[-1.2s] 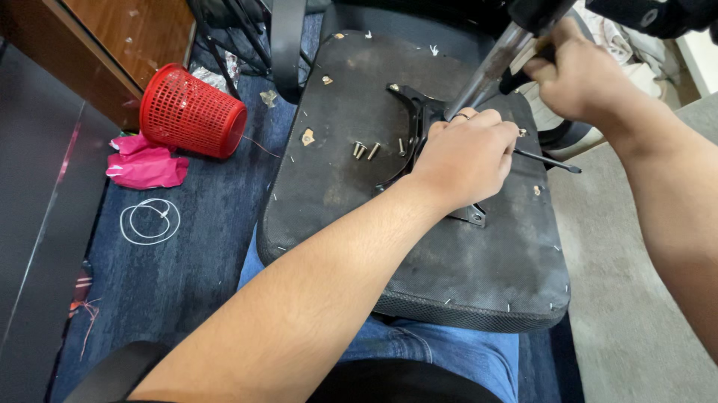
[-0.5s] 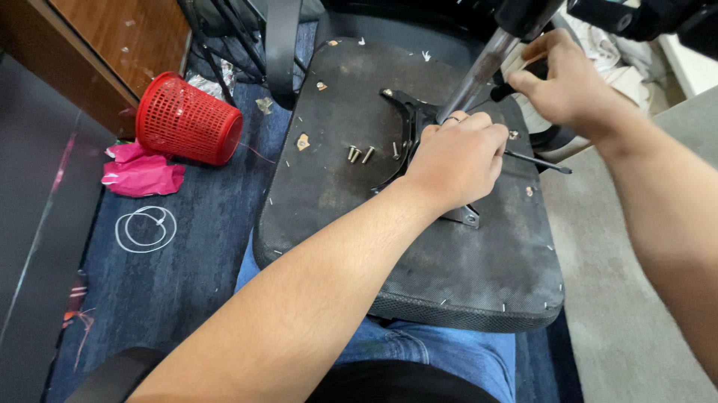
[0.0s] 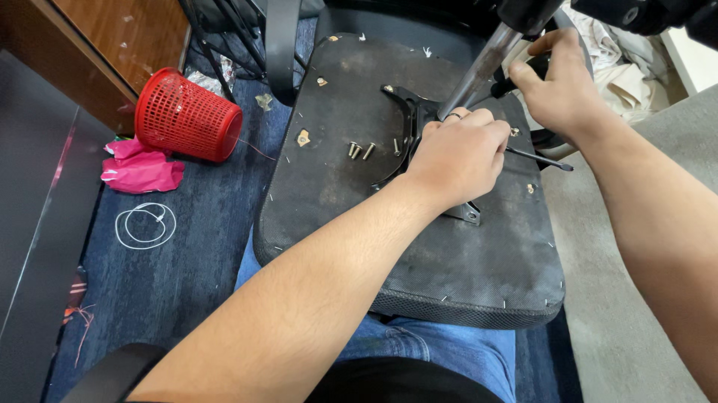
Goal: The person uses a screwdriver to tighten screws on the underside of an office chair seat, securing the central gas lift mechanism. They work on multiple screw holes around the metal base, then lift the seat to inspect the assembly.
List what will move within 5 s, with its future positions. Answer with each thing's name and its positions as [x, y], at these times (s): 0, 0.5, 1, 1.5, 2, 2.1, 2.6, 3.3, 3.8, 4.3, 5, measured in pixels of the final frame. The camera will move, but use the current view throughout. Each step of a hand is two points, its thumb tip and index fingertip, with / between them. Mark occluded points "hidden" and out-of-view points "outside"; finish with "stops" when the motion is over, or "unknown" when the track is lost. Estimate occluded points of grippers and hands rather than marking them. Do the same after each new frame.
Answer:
black office chair: [411, 174] [412, 173] [414, 175] [414, 172] [415, 174] [416, 174] [415, 175] [416, 170] [417, 162] [425, 156] [415, 164]
black-handled screwdriver: [505, 86] [500, 85] [504, 90] [517, 91] [530, 93] hidden hidden hidden hidden hidden hidden
left hand: [497, 152]/[496, 151] [497, 154]/[499, 149] [498, 155]/[495, 152] [499, 157]/[496, 153] [500, 154]/[496, 152] [500, 154]/[497, 150] [361, 137]/[349, 108] [291, 145]/[274, 138] [291, 139]/[266, 128] [289, 155]/[257, 132] [286, 113]/[257, 100]
right hand: [519, 70]/[540, 45] [512, 66]/[527, 45] [517, 77]/[531, 57] [496, 130]/[500, 122] [491, 166]/[495, 149] [491, 168]/[497, 147] [540, 221]/[564, 228] [559, 238]/[547, 248] [564, 232]/[550, 252] [563, 221]/[544, 232] [522, 266]/[514, 261]

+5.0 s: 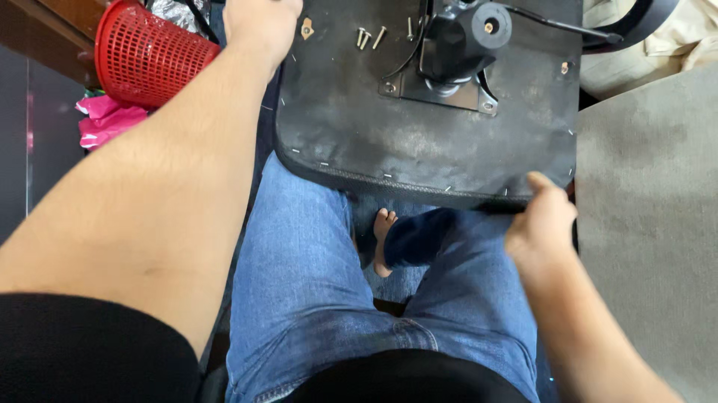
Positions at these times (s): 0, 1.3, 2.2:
black office chair: [431, 60] [436, 46] [430, 39]
left hand: [293, 4]/outside [289, 29]/[249, 2] [341, 83]/[278, 30]
right hand: [536, 170]/[528, 171] [475, 171]/[456, 188] [481, 187]/[468, 196]

